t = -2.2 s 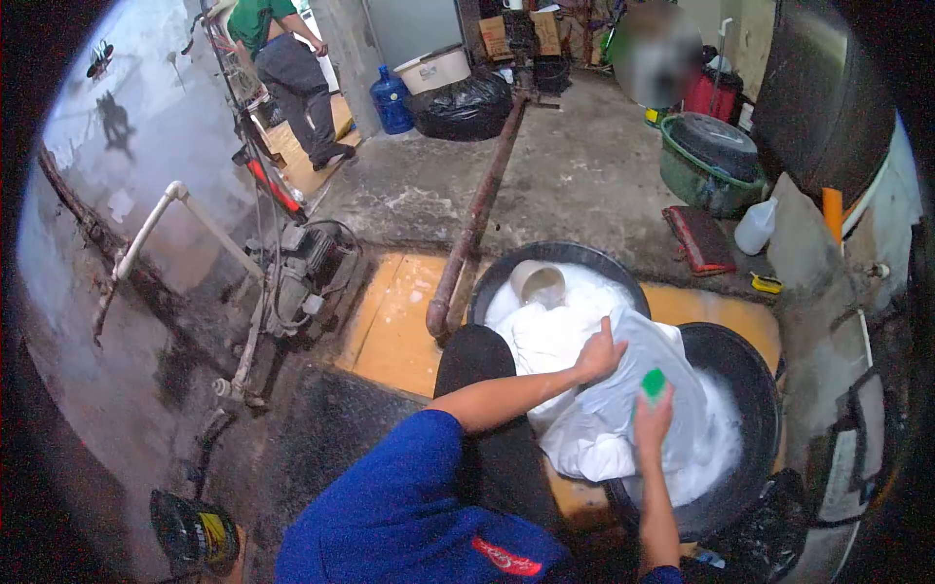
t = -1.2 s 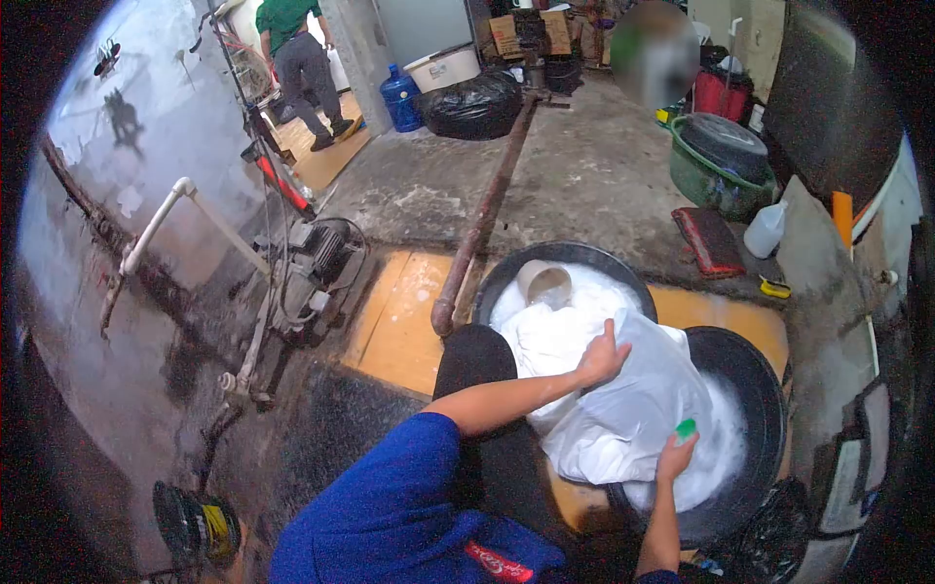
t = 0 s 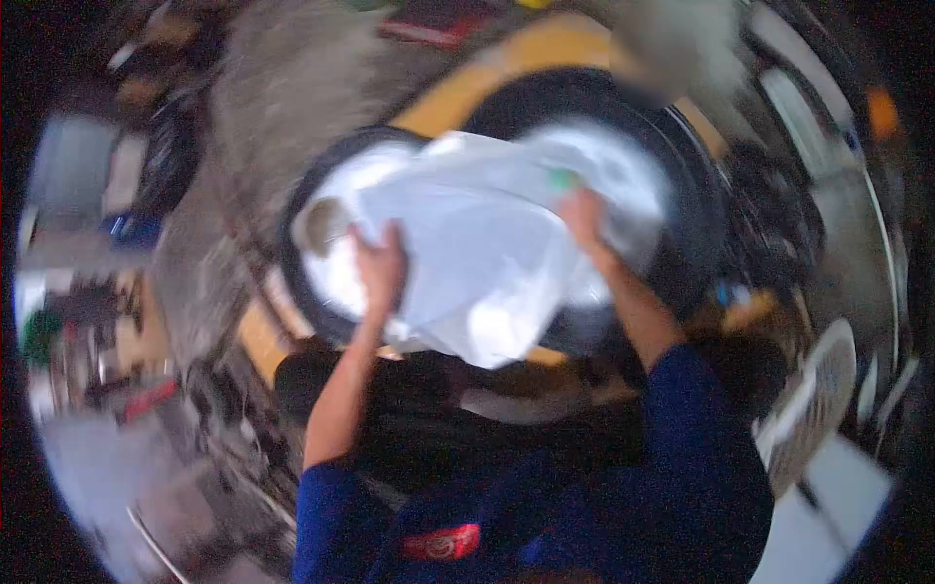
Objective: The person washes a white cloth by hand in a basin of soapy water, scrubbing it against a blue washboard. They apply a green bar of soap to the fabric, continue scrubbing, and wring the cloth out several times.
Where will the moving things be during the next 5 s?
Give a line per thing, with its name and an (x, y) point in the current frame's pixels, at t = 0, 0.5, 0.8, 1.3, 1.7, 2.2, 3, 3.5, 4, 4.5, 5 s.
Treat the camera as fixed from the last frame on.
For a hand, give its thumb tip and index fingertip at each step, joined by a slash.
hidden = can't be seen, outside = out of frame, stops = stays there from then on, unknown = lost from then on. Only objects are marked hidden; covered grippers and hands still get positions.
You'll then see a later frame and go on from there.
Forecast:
white cloth: (465, 245) (506, 228) (490, 231) (505, 221) (504, 223) (502, 224) (497, 225) (499, 236) (496, 252) (494, 267) (480, 287)
green scrub brush: (564, 182) (452, 229) (563, 175) (414, 207) (424, 203) (503, 192) (500, 176) (616, 221) (630, 254) (643, 265) (631, 290)
left hand: (396, 225)/(361, 223) (400, 219)/(379, 212) (401, 218)/(377, 211) (401, 219)/(380, 212) (397, 222)/(376, 213) (403, 214)/(386, 206) (400, 214)/(386, 208) (467, 303)/(475, 278) (501, 321)/(516, 303) (492, 304)/(499, 291) (462, 341)/(470, 329)
right hand: (544, 210)/(552, 197) (505, 232)/(511, 203) (540, 200)/(554, 182) (463, 212)/(467, 183) (489, 200)/(494, 179) (523, 213)/(531, 192) (522, 201)/(530, 184) (610, 209)/(625, 209) (629, 241)/(636, 237) (638, 253)/(650, 244) (611, 288)/(628, 268)

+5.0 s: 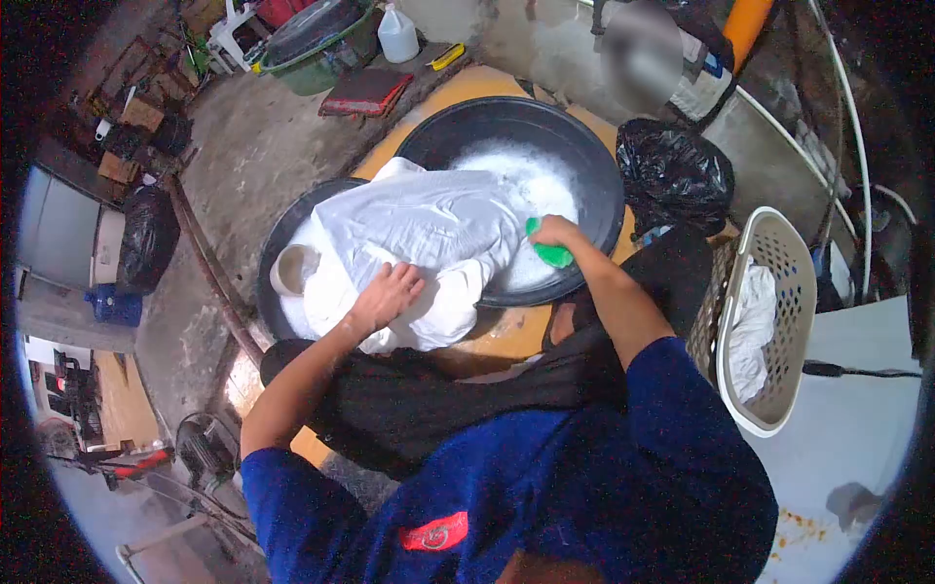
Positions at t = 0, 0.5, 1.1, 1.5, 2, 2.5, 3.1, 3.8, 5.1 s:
white cloth: (416, 245) (412, 250) (412, 256) (420, 249) (418, 243) (419, 245) (432, 235) (418, 237) (421, 225)
green scrub brush: (549, 245) (476, 276) (489, 284) (521, 258) (546, 265) (542, 263) (561, 236) hidden (433, 196)
left hand: (411, 293)/(416, 283) (383, 300)/(392, 286) (376, 312)/(384, 302) (375, 312)/(382, 300) (375, 308)/(383, 296) (375, 308)/(383, 296) (365, 259)/(340, 246) (343, 209)/(336, 213) (349, 211)/(345, 214)
right hand: (529, 246)/(542, 231) (472, 293)/(461, 266) (487, 301)/(471, 279) (515, 278)/(508, 263) (507, 268)/(502, 261) (504, 262)/(503, 259) (548, 224)/(560, 216) (537, 268)/(531, 259) (446, 204)/(450, 188)

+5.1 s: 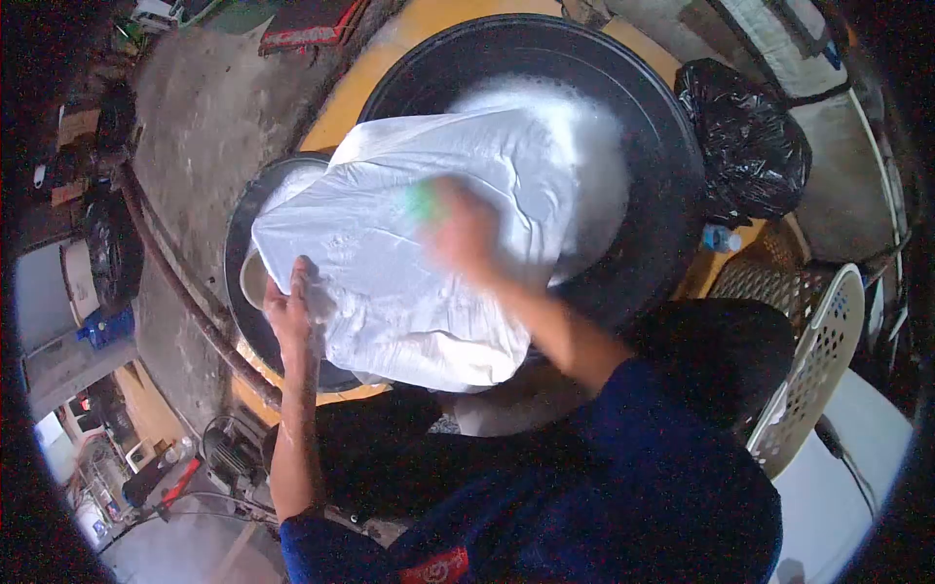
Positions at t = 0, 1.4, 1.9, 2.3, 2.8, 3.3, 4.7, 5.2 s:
white cloth: (412, 255) (423, 240) (418, 244) (416, 239) (415, 241) (417, 244) (421, 231) (428, 233)
green scrub brush: (424, 201) (329, 243) (354, 176) (413, 146) (536, 158) (408, 206) (483, 110) (504, 147)
left hand: (299, 267)/(296, 261) (298, 267)/(293, 261) (301, 284)/(289, 277) (297, 283)/(291, 279) (295, 270)/(291, 269) (295, 267)/(292, 270) (325, 278)/(321, 277) (330, 271)/(327, 267)
right hand: (446, 212)/(451, 186) (413, 204)/(411, 180) (393, 177)/(396, 148) (433, 157)/(441, 141) (506, 180)/(514, 162) (421, 230)/(423, 204) (463, 130)/(473, 114) (485, 175)/(479, 156)

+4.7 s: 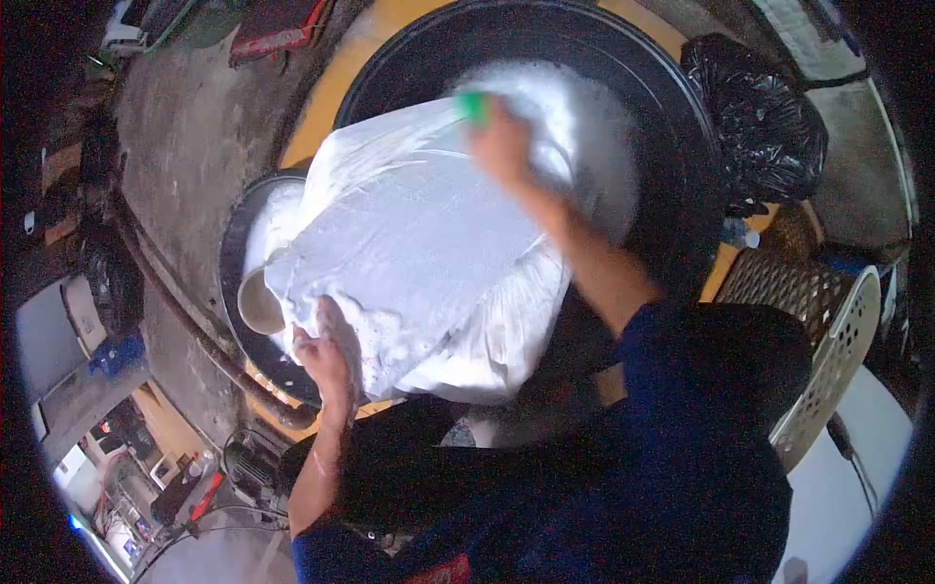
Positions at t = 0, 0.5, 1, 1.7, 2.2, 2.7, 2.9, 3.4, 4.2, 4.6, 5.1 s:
white cloth: (416, 251) (424, 255) (428, 250) (431, 247) (427, 261) (420, 270) (434, 255) (440, 234) (421, 262) (423, 262) (436, 245)
green scrub brush: (473, 108) (501, 153) (344, 315) (361, 221) (618, 186) (614, 219) (612, 234) (530, 152) (509, 164) (494, 172) (304, 265)
left hand: (318, 316)/(315, 311) (323, 309)/(320, 302) (319, 309)/(318, 302) (318, 311)/(323, 303) (321, 306)/(321, 302) (322, 299)/(321, 293) (331, 299)/(313, 284) (309, 299)/(304, 295) (310, 303)/(315, 296) (310, 300)/(314, 295) (308, 310)/(318, 301)
right hand: (453, 134)/(463, 114) (481, 186)/(473, 165) (405, 264)/(388, 241) (401, 224)/(392, 187) (595, 190)/(604, 171) (561, 261)/(559, 230) (578, 247)/(567, 226) (492, 188)/(494, 163) (478, 197)/(481, 173) (473, 202)/(477, 174) (392, 223)/(393, 191)

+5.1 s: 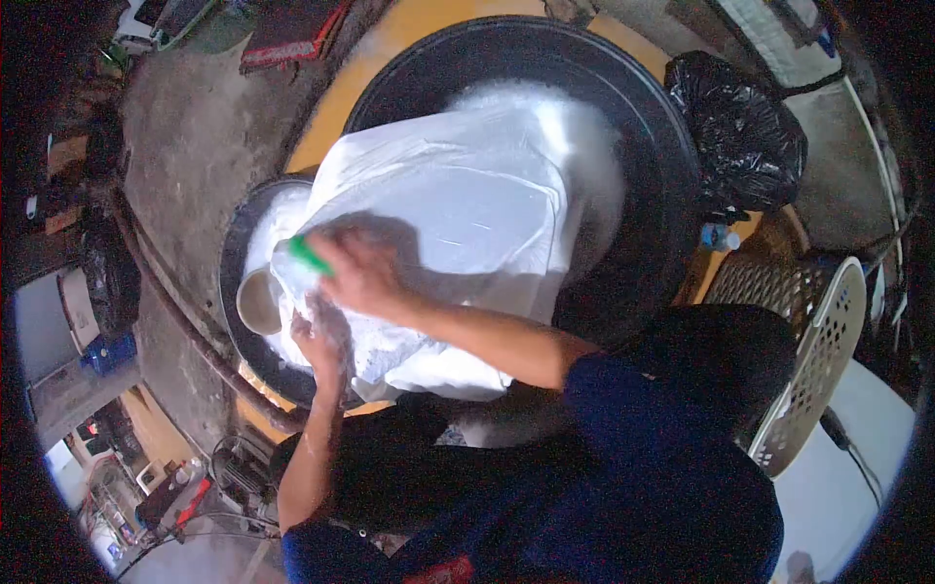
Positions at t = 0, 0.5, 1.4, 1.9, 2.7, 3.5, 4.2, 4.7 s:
green scrub brush: (308, 255) (373, 153) (541, 166) (474, 187) (352, 212) (369, 241) (499, 168) (336, 300)
right hand: (391, 221)/(394, 191) (410, 162)/(413, 136) (492, 196)/(495, 180) (478, 208)/(483, 189) (414, 202)/(415, 176) (404, 251)/(402, 229) (467, 200)/(474, 178) (396, 265)/(388, 243)

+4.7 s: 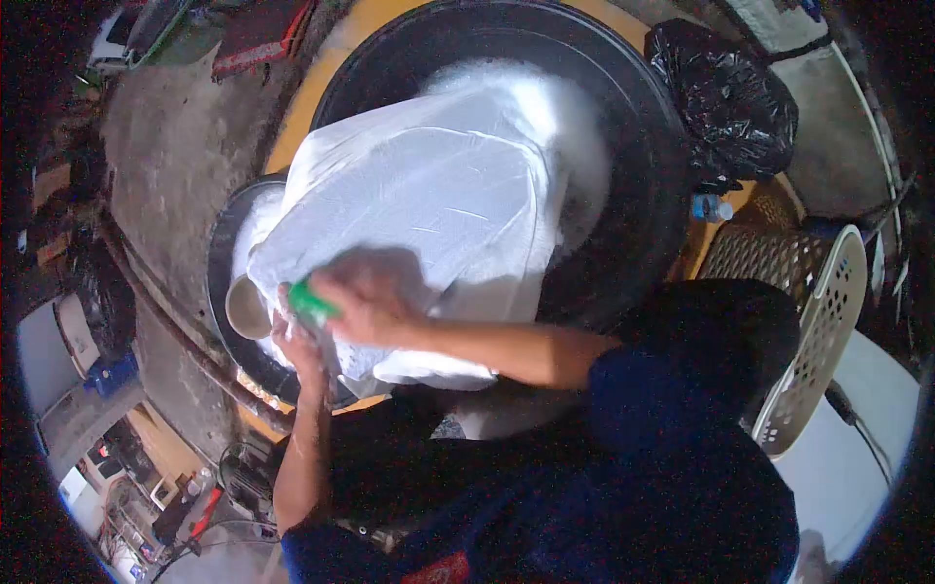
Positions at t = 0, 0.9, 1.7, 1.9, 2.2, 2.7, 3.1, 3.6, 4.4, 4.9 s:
white cloth: (409, 237) (403, 240) (403, 234) (404, 229) (406, 231) (399, 243) (333, 308) (313, 333) (329, 362) (292, 413)
green scrub brush: (311, 299) (397, 201) (416, 150) (401, 169) (520, 118) (547, 136) (555, 208) stops
left hand: (289, 301)/(289, 286) (283, 293)/(300, 295) (292, 301)/(294, 295) (291, 294)/(297, 293) (286, 298)/(295, 291) (286, 295)/(291, 281) (190, 386)/(206, 379) (177, 467)/(192, 449) (188, 492)/(190, 469) (173, 437)/(180, 423)
right hand: (371, 259)/(360, 237) (431, 206)/(433, 189) (445, 158)/(448, 141) (407, 207)/(405, 183) (491, 150)/(498, 142) (552, 148)/(556, 126) (525, 208)/(532, 197) (507, 221)/(510, 233) (577, 69)/(570, 72) (305, 437)/(292, 431)

